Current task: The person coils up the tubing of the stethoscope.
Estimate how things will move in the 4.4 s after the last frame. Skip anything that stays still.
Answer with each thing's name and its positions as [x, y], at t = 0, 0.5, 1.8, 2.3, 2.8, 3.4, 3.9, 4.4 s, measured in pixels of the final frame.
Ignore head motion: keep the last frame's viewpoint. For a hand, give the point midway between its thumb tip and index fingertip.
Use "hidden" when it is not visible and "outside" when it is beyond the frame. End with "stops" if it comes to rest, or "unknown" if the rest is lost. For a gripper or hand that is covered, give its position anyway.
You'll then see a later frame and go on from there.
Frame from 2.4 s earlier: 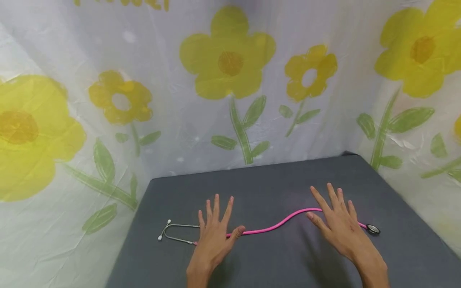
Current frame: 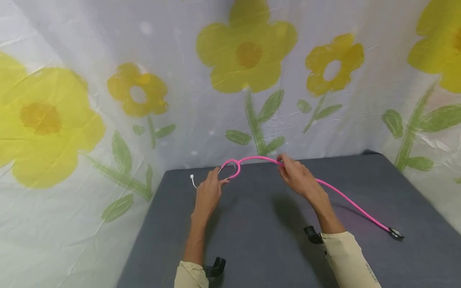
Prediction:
pink stethoscope: [281, 164] [295, 154] [276, 180] [274, 176] [273, 180] [258, 168] [260, 170] [276, 178]
left hand: [219, 174] [239, 166] [264, 180] [256, 179] [259, 181] [246, 164] [249, 167] [263, 174]
right hand: [272, 165] [298, 157] [265, 165] [264, 167] [270, 167] [253, 188] [260, 194] [271, 171]

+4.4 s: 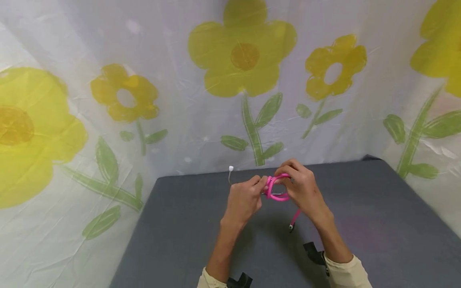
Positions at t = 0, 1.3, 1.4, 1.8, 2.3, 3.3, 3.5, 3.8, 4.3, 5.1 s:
pink stethoscope: [275, 187] [274, 179] [274, 179] [264, 172] [250, 168] [276, 186] [274, 188] [274, 193] [267, 181] [258, 170]
left hand: [261, 183] [261, 180] [261, 179] [254, 171] [242, 168] [269, 185] [269, 191] [265, 195] [259, 181] [248, 170]
right hand: [271, 180] [284, 169] [282, 169] [270, 185] [262, 194] [274, 179] [273, 181] [272, 181] [275, 178] [271, 188]

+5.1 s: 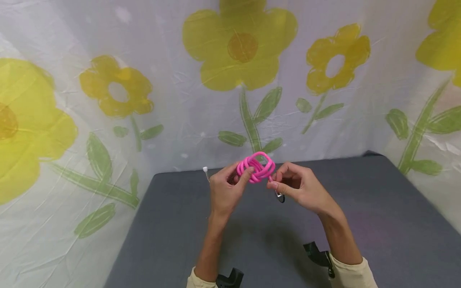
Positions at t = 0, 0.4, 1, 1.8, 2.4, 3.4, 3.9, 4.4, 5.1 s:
pink stethoscope: [256, 168] [253, 164] [262, 167] [264, 168] [265, 168] [265, 172] [264, 174] [273, 206] [276, 214]
left hand: [245, 168] [243, 167] [251, 169] [254, 171] [256, 170] [259, 176] [255, 177] [266, 203] unknown
right hand: [269, 187] [265, 181] [274, 172] [272, 165] [269, 172] [280, 177] [272, 180] [287, 169] unknown

